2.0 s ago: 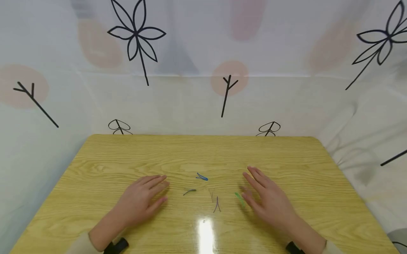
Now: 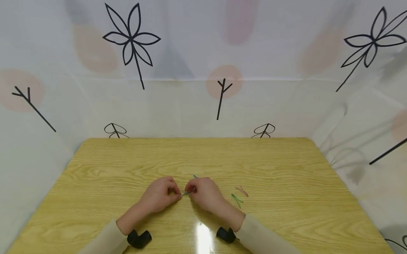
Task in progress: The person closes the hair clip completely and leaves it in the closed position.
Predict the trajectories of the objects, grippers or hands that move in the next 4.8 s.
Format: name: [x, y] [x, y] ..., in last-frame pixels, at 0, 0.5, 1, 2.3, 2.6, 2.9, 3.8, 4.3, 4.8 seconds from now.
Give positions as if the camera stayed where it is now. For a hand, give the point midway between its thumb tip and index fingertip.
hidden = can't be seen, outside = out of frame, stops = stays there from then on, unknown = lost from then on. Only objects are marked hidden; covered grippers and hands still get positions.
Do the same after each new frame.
blue hair clip: [186, 193] [185, 191] [183, 183] [183, 182] [183, 183] [183, 184] [180, 183] [171, 181] [165, 181]
left hand: [186, 198] [186, 193] [183, 185] [185, 183] [184, 183] [185, 185] [183, 183] [174, 181] [167, 181]
right hand: [194, 194] [194, 191] [191, 184] [192, 185] [191, 187] [192, 187] [187, 185] [178, 181] [171, 181]

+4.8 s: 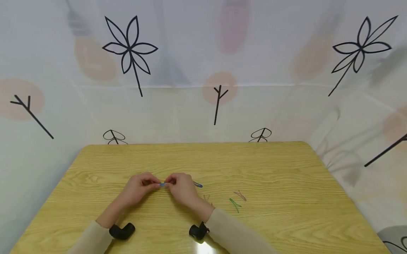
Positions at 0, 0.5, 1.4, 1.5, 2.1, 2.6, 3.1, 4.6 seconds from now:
blue hair clip: [163, 185] [158, 183] [159, 183] [159, 183] [153, 184] stops
left hand: [165, 185] [160, 183] [160, 183] [160, 183] [166, 178] [182, 181] [193, 183] [197, 186]
right hand: [170, 185] [166, 183] [168, 181] [168, 179] [183, 170] [198, 173] [205, 183] [204, 185]

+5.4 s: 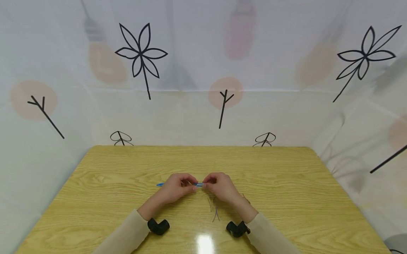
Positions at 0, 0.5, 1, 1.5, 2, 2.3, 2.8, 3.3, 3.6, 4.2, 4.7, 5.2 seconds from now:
blue hair clip: [200, 185] [199, 182] [199, 180] [199, 179] [198, 177] [198, 177] [198, 178] [197, 179] [197, 180] [196, 177] [188, 177] [177, 178]
left hand: [203, 187] [202, 181] [201, 180] [204, 182] [202, 180] [200, 180] [200, 181] [199, 181] [199, 181] [198, 178] [190, 176] [179, 177]
right hand: [208, 186] [207, 182] [208, 180] [209, 178] [208, 177] [207, 177] [207, 178] [206, 180] [206, 180] [204, 179] [195, 179] [184, 180]

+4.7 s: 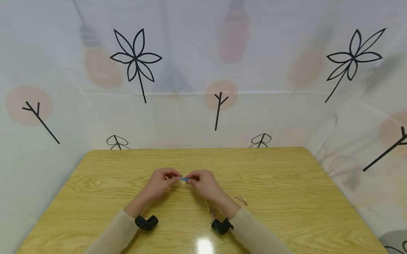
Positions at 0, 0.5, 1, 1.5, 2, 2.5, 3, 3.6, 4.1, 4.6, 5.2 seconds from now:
blue hair clip: [156, 187] [156, 187] [165, 189] [169, 197] stops
blue hair clip: [184, 179] [173, 180] [170, 184] [176, 189] [171, 190] [171, 191] [167, 191] stops
beige hair clip: [208, 206] [208, 206] [208, 206] [208, 206] [208, 206] [208, 206] [208, 206] [208, 206] [208, 206] [206, 205] [202, 200]
left hand: [186, 179] [175, 179] [172, 184] [177, 190] [172, 191] [172, 192] [171, 191] [182, 190] [203, 203] stops
right hand: [191, 181] [180, 182] [177, 185] [183, 189] [180, 191] [179, 191] [179, 189] [196, 186] [212, 197] [212, 204] [210, 199]

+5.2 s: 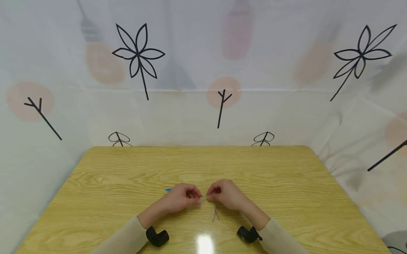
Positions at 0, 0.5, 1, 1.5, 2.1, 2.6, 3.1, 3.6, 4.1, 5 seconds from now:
beige hair clip: [204, 198] [203, 193] [202, 194] [202, 194] [201, 195] [201, 195] [199, 191] [189, 186] [176, 183] [174, 185]
left hand: [207, 201] [205, 195] [205, 195] [204, 194] [204, 196] [203, 196] [201, 192] [191, 186] [179, 183] [176, 183]
right hand: [213, 198] [211, 193] [212, 193] [212, 193] [211, 195] [211, 195] [208, 190] [197, 187] [185, 184] [181, 185]

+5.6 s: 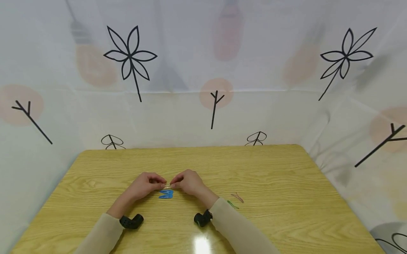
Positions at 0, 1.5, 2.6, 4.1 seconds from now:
purple hair clip: [210, 213] [210, 213] [207, 215] [198, 200]
left hand: [170, 184] [183, 185] [205, 213] [201, 202]
right hand: [176, 186] [201, 181] [213, 213] [207, 200]

